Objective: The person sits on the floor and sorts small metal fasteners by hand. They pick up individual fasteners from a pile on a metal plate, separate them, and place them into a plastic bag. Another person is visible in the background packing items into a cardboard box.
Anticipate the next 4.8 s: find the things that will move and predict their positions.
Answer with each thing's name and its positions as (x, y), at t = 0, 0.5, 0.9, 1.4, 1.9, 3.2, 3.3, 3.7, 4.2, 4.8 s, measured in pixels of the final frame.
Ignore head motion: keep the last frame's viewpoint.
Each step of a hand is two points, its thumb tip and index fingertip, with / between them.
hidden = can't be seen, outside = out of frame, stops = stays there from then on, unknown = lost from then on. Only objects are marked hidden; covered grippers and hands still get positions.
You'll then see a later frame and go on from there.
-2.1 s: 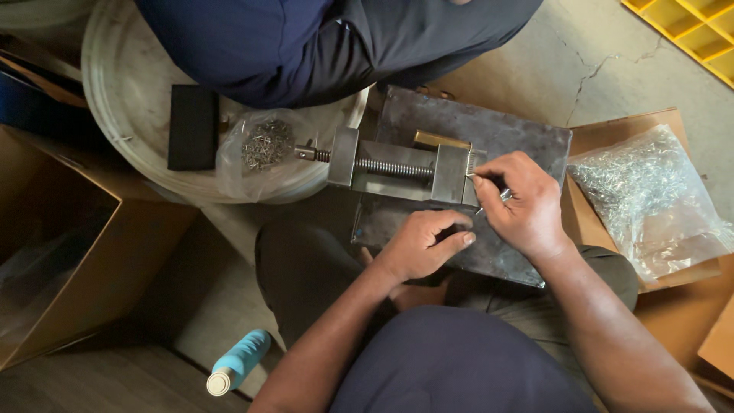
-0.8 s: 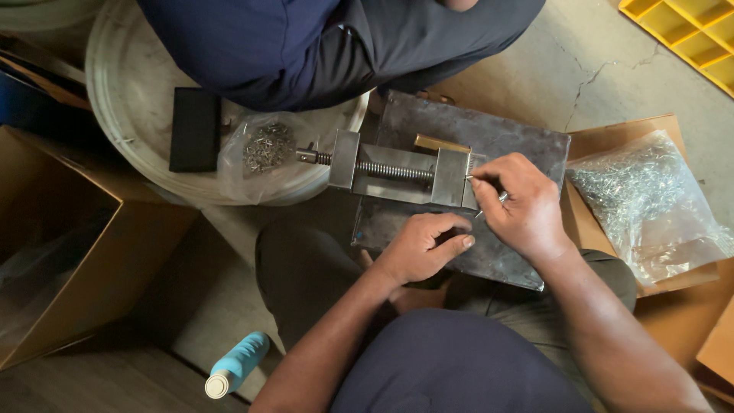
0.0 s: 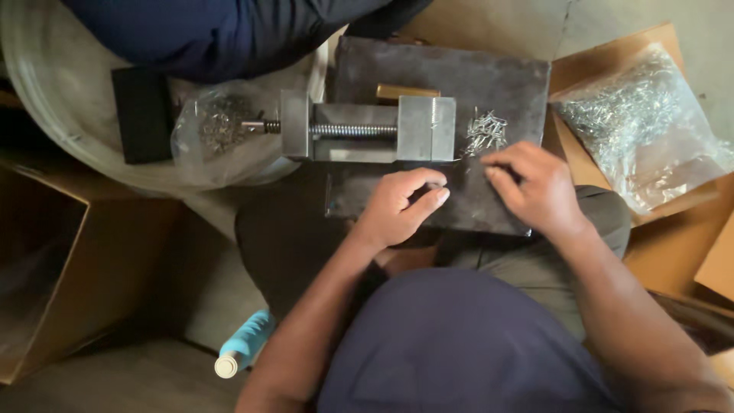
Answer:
small metal pin: hidden hidden (474, 179) (453, 203) (462, 134) (438, 123) (436, 121) hidden hidden hidden
left hand: (442, 193)/(440, 183) (444, 203)/(440, 191) (455, 210)/(448, 196) (459, 211)/(452, 211) (451, 190)/(449, 170) (447, 193)/(445, 177) (447, 193)/(445, 177) (447, 189)/(446, 174) (447, 187)/(444, 178) (454, 213)/(448, 206)
right hand: (489, 168)/(488, 159) (478, 184)/(478, 172) (478, 191)/(483, 182) (460, 202)/(460, 201) (470, 135)/(474, 128) (449, 124)/(450, 117) (446, 126)/(447, 118) (465, 127)/(462, 115) (474, 169)/(476, 158) (465, 200)/(464, 187)

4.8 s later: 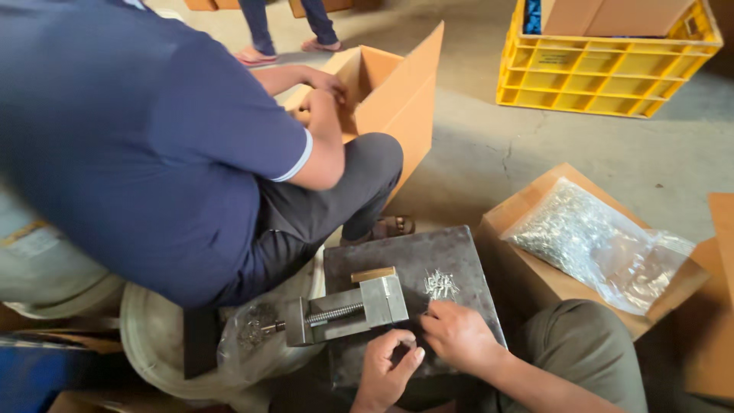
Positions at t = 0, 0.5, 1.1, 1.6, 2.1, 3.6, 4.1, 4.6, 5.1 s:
small metal pin: hidden hidden hidden (405, 298) (400, 309) hidden (407, 329) (382, 295) (381, 292)
left hand: (422, 350)/(417, 344) (416, 345)/(409, 336) (417, 348)/(409, 337) (392, 332)/(391, 328) (378, 324)/(382, 333) unknown
right hand: (430, 335)/(424, 324) (430, 335)/(433, 328) (430, 338)/(428, 327) (430, 309)/(427, 301) (403, 315)/(410, 308) (418, 340)/(418, 334) (412, 330)/(411, 323) (385, 299)/(383, 293) (383, 294)/(381, 289)

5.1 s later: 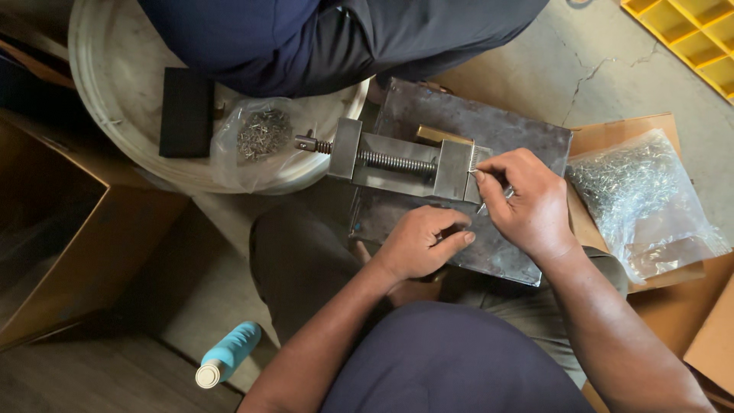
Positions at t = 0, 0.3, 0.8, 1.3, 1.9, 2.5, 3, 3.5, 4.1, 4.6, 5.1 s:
small metal pin: (473, 171) (473, 172) (469, 188) hidden hidden hidden hidden hidden hidden hidden hidden
small metal pin: hidden hidden hidden (488, 203) (486, 209) (479, 228) (471, 224) (482, 186) hidden hidden hidden
right hand: (482, 174)/(483, 168) (482, 174)/(484, 167) (477, 191)/(477, 184) (516, 193)/(517, 184) (491, 214)/(495, 209) (485, 231)/(486, 226) (477, 228)/(474, 223) (493, 190)/(494, 183) (507, 198)/(507, 188) (498, 216)/(500, 204) (492, 214)/(493, 206)

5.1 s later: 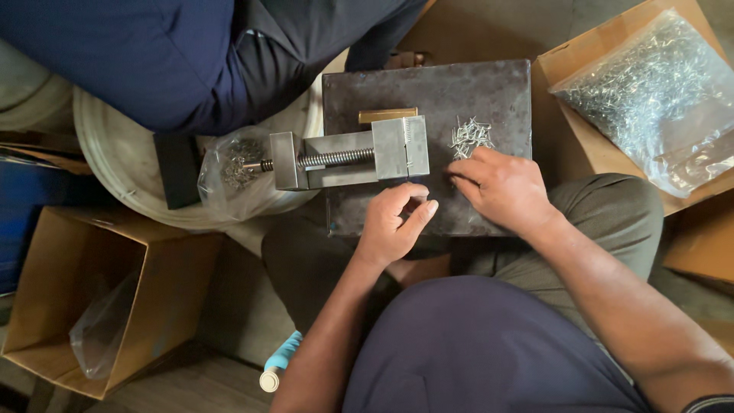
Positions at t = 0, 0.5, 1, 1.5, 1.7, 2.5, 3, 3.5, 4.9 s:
small metal pin: (447, 173) (457, 169) (451, 171) (440, 198) (439, 200) (407, 162) hidden hidden hidden
bunch of small metal pins: (469, 140) (469, 140) (469, 140) (469, 140) (469, 140) (469, 140) (469, 140) (459, 165) (449, 176)
right hand: (453, 180)/(453, 171) (469, 172)/(467, 163) (455, 176)/(458, 171) (452, 200)/(449, 192) (450, 196)/(451, 189) (417, 160)/(415, 154) (467, 133)/(463, 122) (469, 171)/(472, 158) (478, 164)/(478, 160)

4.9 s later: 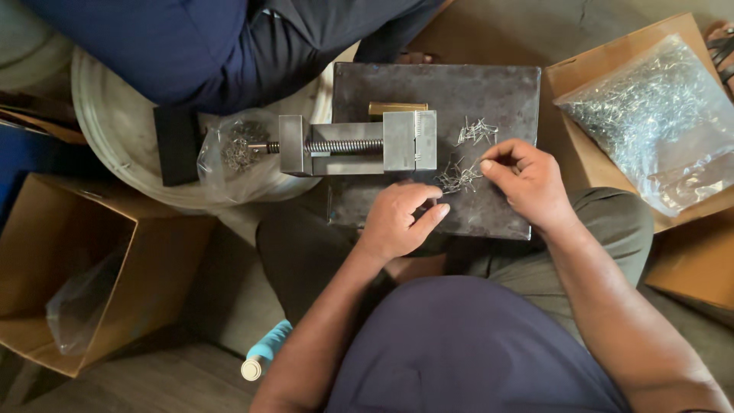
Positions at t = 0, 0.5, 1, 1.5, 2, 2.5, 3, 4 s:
small metal pin: (478, 164) (439, 189) (441, 197) (419, 148) (413, 151) hidden hidden hidden
right hand: (485, 165)/(486, 161) (451, 189)/(449, 185) (451, 202)/(448, 193) (430, 147)/(430, 139) (423, 154)/(419, 144) (497, 151)/(497, 142) (483, 160)/(485, 160) (463, 175)/(465, 167)

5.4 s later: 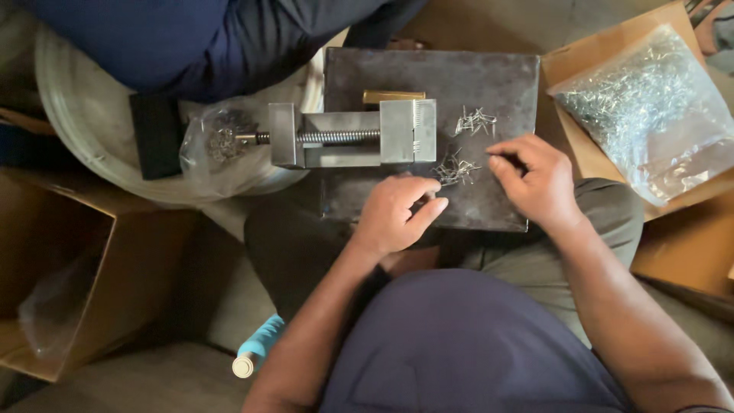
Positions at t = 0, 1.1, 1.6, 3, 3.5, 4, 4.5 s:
small metal pin: hidden (465, 174) (447, 186) hidden hidden hidden hidden
right hand: (494, 159)/(493, 150) (474, 181)/(476, 175) (459, 180)/(454, 182) (447, 150)/(443, 139) (453, 194)/(453, 179) (455, 191)/(454, 184) (455, 201)/(448, 189)

